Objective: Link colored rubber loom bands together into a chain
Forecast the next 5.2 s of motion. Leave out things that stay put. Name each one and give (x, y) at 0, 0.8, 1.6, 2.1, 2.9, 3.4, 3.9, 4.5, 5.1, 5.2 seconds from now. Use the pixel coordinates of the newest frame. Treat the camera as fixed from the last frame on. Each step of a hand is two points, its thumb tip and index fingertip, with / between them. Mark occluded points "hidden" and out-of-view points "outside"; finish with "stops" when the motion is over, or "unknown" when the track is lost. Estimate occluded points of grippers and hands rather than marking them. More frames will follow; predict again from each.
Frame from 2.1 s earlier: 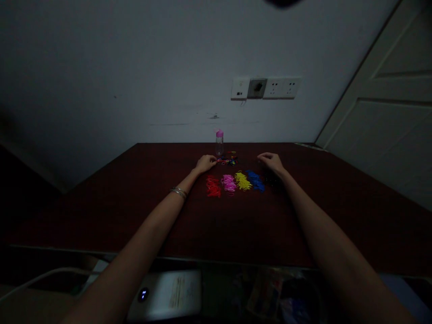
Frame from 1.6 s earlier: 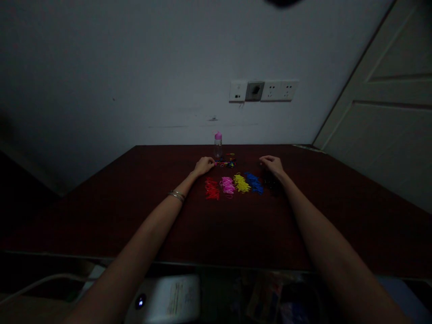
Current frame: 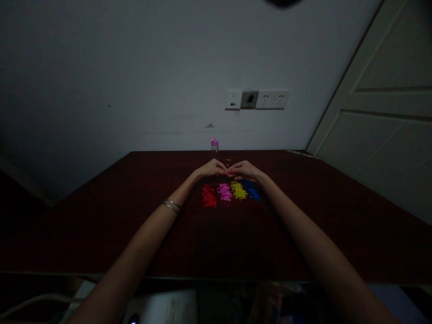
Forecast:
red rubber band: (227, 174) (207, 182) hidden hidden hidden hidden hidden hidden hidden hidden
pink rubber band: hidden hidden hidden (217, 171) (219, 171) (223, 183) hidden hidden hidden hidden
left hand: (226, 174)/(228, 176) (206, 181)/(207, 183) (211, 169)/(212, 170) (216, 171)/(215, 172) (217, 173)/(217, 174) (222, 186)/(223, 186) (217, 170)/(217, 171) stops
right hand: (229, 171)/(227, 172) (225, 179)/(223, 179) (244, 169)/(242, 168) (239, 172)/(236, 171) (242, 169)/(241, 169) (241, 169)/(240, 169) (233, 173)/(230, 171) (231, 173)/(228, 172) (231, 171)/(228, 172) (231, 167)/(229, 168)

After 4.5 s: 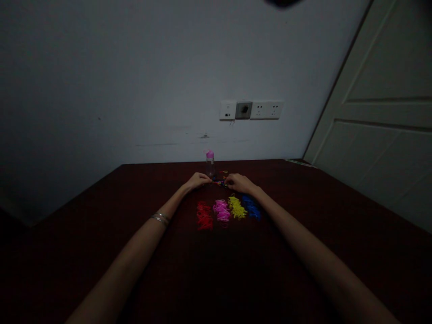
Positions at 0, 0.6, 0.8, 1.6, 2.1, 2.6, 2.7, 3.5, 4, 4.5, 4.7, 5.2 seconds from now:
yellow rubber band: (225, 183) (225, 182) (226, 180) (231, 193) hidden hidden hidden hidden hidden hidden hidden hidden
red rubber band: hidden hidden hidden hidden hidden (211, 185) (209, 185) (197, 200) hidden hidden hidden hidden
red rubber band: hidden hidden hidden hidden hidden hidden hidden hidden (229, 181) (232, 179) (233, 178) (203, 204)
left hand: (213, 181)/(211, 183) (212, 181)/(210, 183) (211, 180)/(210, 183) (209, 180)/(209, 183) (209, 180)/(209, 181) (210, 186)/(209, 185) (208, 185)/(208, 185) (196, 197)/(197, 198) (201, 182)/(201, 185) (202, 180)/(203, 184) (203, 179)/(204, 182) (204, 177)/(205, 179)
right hand: (229, 186)/(225, 185) (228, 184)/(226, 184) (228, 179)/(226, 180) (234, 191)/(230, 192) (242, 181)/(239, 183) (251, 180)/(250, 181) (251, 180)/(249, 181) (238, 180)/(235, 181) (230, 183)/(229, 182) (234, 180)/(233, 179) (235, 177)/(234, 177) (207, 204)/(203, 203)

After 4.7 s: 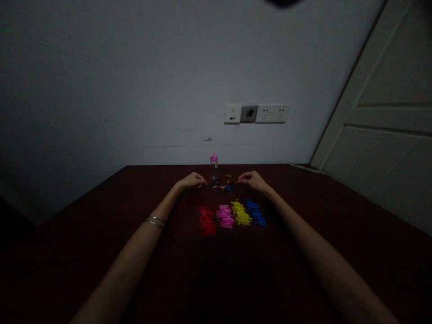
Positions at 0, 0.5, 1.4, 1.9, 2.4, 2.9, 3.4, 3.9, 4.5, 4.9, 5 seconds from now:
red rubber band: (237, 182) (206, 209) hidden hidden hidden hidden hidden hidden hidden hidden hidden
yellow rubber band: hidden hidden hidden (218, 185) (237, 202) hidden hidden hidden hidden hidden hidden
black rubber band: hidden hidden hidden hidden hidden (235, 185) (244, 182) (265, 200) hidden hidden hidden
left hand: (206, 182)/(207, 186) (207, 180)/(208, 183) (213, 187)/(213, 188) (216, 185)/(217, 186) (235, 201)/(236, 202) (220, 181)/(221, 184) (215, 181)/(216, 184) (215, 182)/(217, 184) (224, 190)/(225, 188) (223, 192)/(224, 193) (223, 192)/(224, 194)
right hand: (239, 181)/(238, 181) (210, 208)/(206, 208) (245, 180)/(243, 182) (245, 185)/(242, 184) (240, 189)/(235, 185) (241, 189)/(235, 186) (250, 184)/(245, 181) (273, 201)/(265, 199) (261, 189)/(253, 187) (248, 184)/(241, 184) (248, 185)/(241, 184)

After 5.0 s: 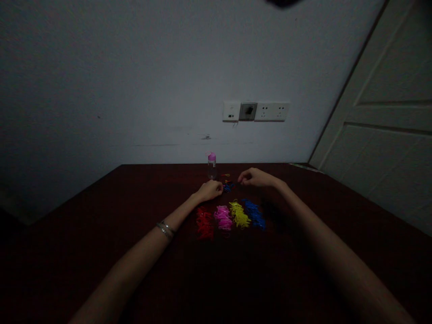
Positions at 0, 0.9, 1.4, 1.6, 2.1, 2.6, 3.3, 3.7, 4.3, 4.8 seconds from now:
black rubber band: (223, 190) (265, 201) hidden hidden hidden hidden hidden hidden hidden hidden
blue rubber band: hidden hidden hidden hidden (229, 188) (229, 188) (248, 199) hidden hidden hidden
blue rubber band: hidden hidden hidden hidden hidden hidden hidden hidden (212, 183) (248, 205)
left hand: (221, 192)/(222, 193) (262, 201)/(263, 201) (204, 170)/(206, 175) (203, 172)/(204, 178) (205, 173)/(206, 180) (206, 175)/(206, 181) (208, 182)/(208, 183) (211, 186)/(210, 184) (212, 184)/(212, 186) (248, 205)/(248, 205)
right hand: (246, 184)/(239, 184) (260, 183)/(256, 183) (249, 189)/(244, 189) (240, 191)/(235, 190) (231, 191)/(230, 190) (232, 189)/(230, 191) (253, 198)/(250, 200) (258, 191)/(252, 193) stops

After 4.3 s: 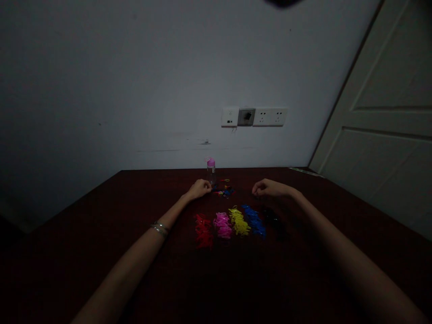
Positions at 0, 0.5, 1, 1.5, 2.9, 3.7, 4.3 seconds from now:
blue rubber band: (212, 188) (249, 211) hidden hidden hidden hidden hidden
red rubber band: hidden hidden hidden hidden (214, 189) (215, 192) (204, 208)
left hand: (212, 190)/(212, 191) (248, 211)/(249, 211) (221, 179)/(221, 185) (212, 184)/(210, 190) (212, 190)/(213, 191) (214, 193)/(215, 194) (204, 203)/(204, 207)
right hand: (260, 195)/(254, 196) (259, 195)/(253, 196) (259, 195)/(253, 196) (242, 193)/(233, 187) (226, 194)/(218, 191) (250, 187)/(244, 186) (231, 197)/(227, 193)

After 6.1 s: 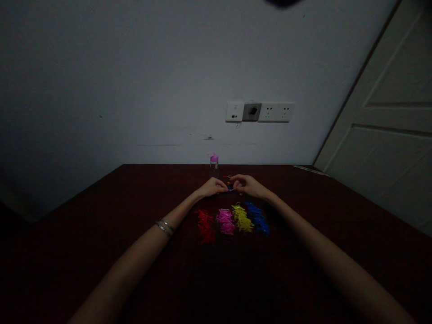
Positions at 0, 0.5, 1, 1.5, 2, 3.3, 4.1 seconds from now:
black rubber band: hidden hidden hidden (230, 189) (276, 208) hidden hidden
left hand: (228, 191)/(228, 192) (226, 190)/(226, 191) (224, 188)/(224, 190) (230, 189)/(230, 191) (274, 208)/(276, 209) (211, 178)/(210, 185) (212, 178)/(211, 185)
right hand: (237, 190)/(230, 183) (243, 185)/(237, 177) (233, 203)/(220, 198) (248, 186)/(240, 183) (265, 177)/(261, 175) (239, 185)/(233, 180) (238, 185)/(231, 182)

